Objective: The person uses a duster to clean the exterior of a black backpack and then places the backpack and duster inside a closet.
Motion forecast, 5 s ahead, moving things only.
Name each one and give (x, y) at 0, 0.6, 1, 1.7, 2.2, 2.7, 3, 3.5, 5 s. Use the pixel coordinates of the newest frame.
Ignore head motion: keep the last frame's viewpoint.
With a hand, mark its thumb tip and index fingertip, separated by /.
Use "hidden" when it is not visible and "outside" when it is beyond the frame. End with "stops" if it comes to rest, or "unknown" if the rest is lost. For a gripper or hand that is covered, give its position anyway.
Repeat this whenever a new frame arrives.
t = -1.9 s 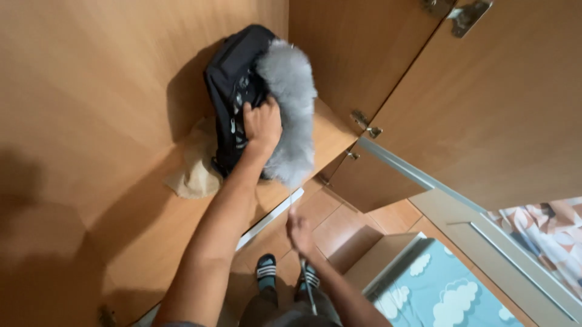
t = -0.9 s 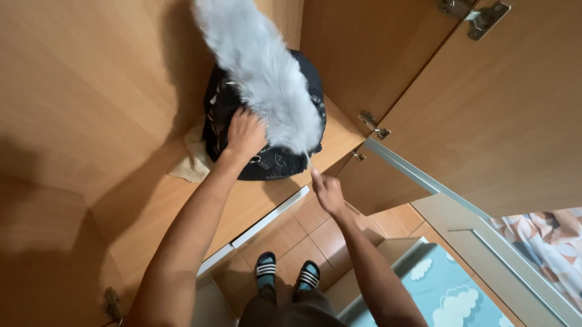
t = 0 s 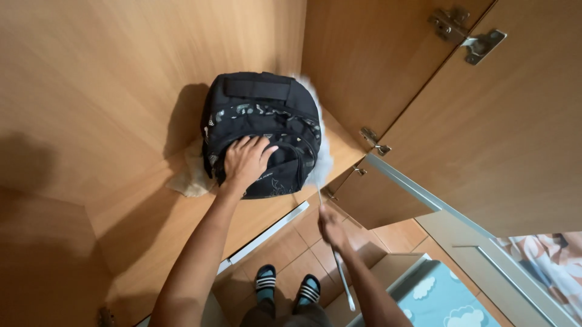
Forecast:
black patterned backpack: (262, 132) (259, 132) (256, 128) (271, 127) (285, 137) (291, 140) (291, 145) (289, 138) (317, 161)
grey fluffy duster: (321, 150) (326, 106) (323, 115) (341, 123) (341, 123) (341, 123) (305, 74) (300, 66) (320, 115)
left hand: (274, 148)/(264, 146) (263, 147)/(257, 145) (247, 156)/(247, 142) (246, 151)/(219, 133) (259, 154)/(249, 143) (261, 154)/(252, 147) (256, 160)/(247, 149) (255, 156)/(243, 147) (285, 159)/(277, 159)
right hand: (323, 208)/(324, 230) (338, 175)/(340, 187) (350, 161)/(353, 163) (331, 142)/(330, 136) (328, 165)/(332, 163) (348, 164)/(349, 163) (376, 188)/(382, 179) (356, 180)/(356, 177) (325, 186)/(331, 196)

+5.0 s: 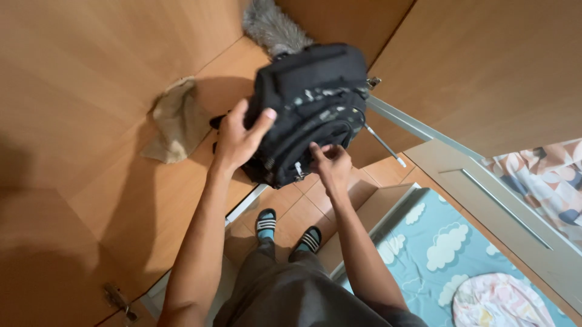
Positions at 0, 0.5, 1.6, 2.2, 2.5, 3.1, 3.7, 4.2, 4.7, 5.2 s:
black patterned backpack: (305, 114) (350, 168) (320, 173) (310, 169) (316, 165) (301, 144) (342, 219) stops
left hand: (271, 113)/(262, 115) (347, 207)/(331, 204) (324, 198)/(322, 204) (322, 186)/(322, 192) (319, 168)/(316, 171) (293, 168)/(287, 159) (358, 189)/(357, 182) (429, 289)/(429, 281) outside outside
right hand: (315, 141)/(321, 151) (380, 181)/(376, 180) (344, 165)/(344, 160) (328, 161)/(331, 155) (327, 151)/(331, 141) (306, 149)/(302, 143) (364, 187)/(365, 182) (440, 301)/(441, 298) outside outside

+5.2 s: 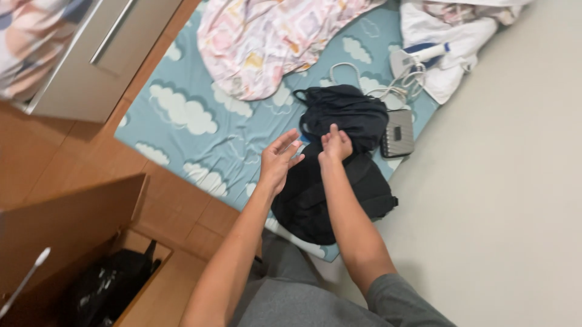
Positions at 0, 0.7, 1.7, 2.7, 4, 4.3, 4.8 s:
grey fluffy duster: (23, 283) (23, 283) (23, 283) outside outside outside outside
navy drawstring bag: (347, 115) (336, 113) outside outside outside outside outside
left hand: (297, 144)/(295, 131) (270, 157)/(270, 149) outside outside outside outside outside
right hand: (334, 124)/(339, 128) (315, 120)/(313, 125) outside outside outside outside outside

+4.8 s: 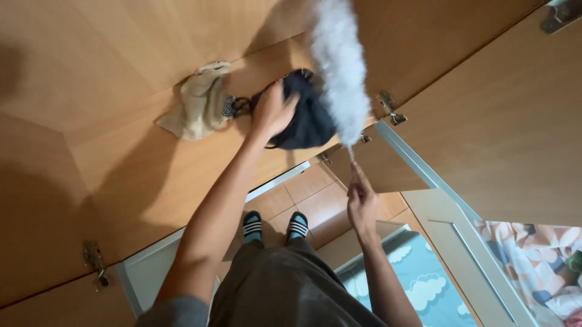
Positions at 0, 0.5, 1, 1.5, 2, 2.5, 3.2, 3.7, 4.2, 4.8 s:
grey fluffy duster: (342, 77) (344, 90) (357, 83) (342, 78) (316, 100) (343, 92) (324, 104) (331, 93) (299, 84) (278, 99)
navy drawstring bag: (302, 114) (277, 90) (275, 106) (258, 108) (248, 113) (248, 117) (255, 121) (262, 88) (240, 111) (234, 115)
left hand: (297, 93)/(285, 82) (243, 66)/(237, 64) (229, 97)/(221, 90) (208, 118)/(184, 108) (288, 126)/(286, 112) (244, 135)/(240, 127) (247, 96)/(215, 75) (261, 38)/(254, 34) (250, 153)/(251, 141) (255, 133)/(249, 117)
right hand: (353, 185)/(352, 170) (350, 185)/(351, 167) (352, 188)/(353, 172) (351, 189)/(351, 176) (348, 187)/(348, 175) (348, 179)/(347, 170) (344, 181)/(343, 168) (350, 181)/(347, 167) (335, 184)/(332, 170) (334, 176)/(332, 163)

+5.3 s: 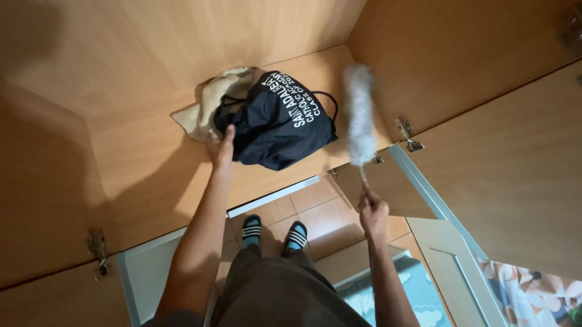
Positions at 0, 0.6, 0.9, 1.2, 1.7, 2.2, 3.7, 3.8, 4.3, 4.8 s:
grey fluffy duster: (360, 118) (410, 74) (259, 113) (305, 92) (303, 114) (323, 108) (354, 87) (354, 84) (269, 105) (313, 122)
navy drawstring bag: (277, 123) (310, 95) (284, 99) (260, 127) (251, 118) (271, 115) (300, 62) (294, 58) (301, 103) (244, 108)
left hand: (234, 129)/(225, 124) (307, 57)/(312, 36) (261, 161)/(269, 157) (270, 168)/(280, 161) (270, 155)/(259, 127) (276, 144)/(265, 141) (310, 26)/(308, 14) (288, 13)/(289, 14) (244, 88)/(242, 85) (286, 154)/(297, 139)
right hand: (361, 195)/(360, 180) (396, 193)/(398, 175) (346, 205)/(342, 193) (360, 199)/(357, 184) (360, 197)/(360, 184) (347, 200)/(346, 187) (361, 201)/(352, 212) (355, 201)/(348, 214) (338, 192)/(338, 208) (350, 208)/(346, 215)

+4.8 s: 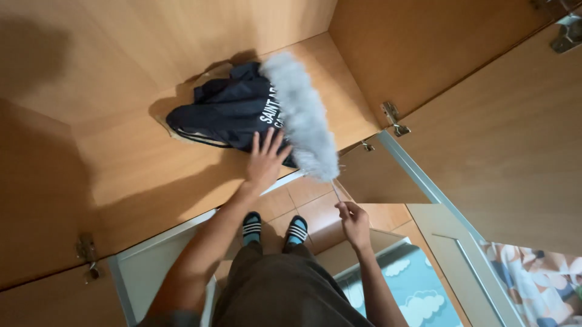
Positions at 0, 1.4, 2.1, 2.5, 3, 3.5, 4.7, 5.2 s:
grey fluffy duster: (302, 120) (320, 114) (303, 105) (273, 121) (263, 105) (259, 134) (339, 110) (347, 109)
navy drawstring bag: (232, 111) (255, 58) (239, 129) (224, 130) (257, 152) (287, 99) (277, 101) (281, 99)
left hand: (277, 154)/(287, 139) (241, 12)/(233, 4) (261, 184)/(269, 174) (227, 147)/(198, 157) (243, 111)/(236, 100) (247, 134)/(213, 120) (237, 136)/(238, 136) (240, 133)/(249, 138)
right hand: (344, 203)/(341, 210) (348, 192)/(342, 202) (344, 190)/(343, 199) (333, 188)/(334, 196) (326, 188)/(325, 197) (331, 186)/(332, 191) (356, 185)/(351, 193) (354, 179)/(351, 187)

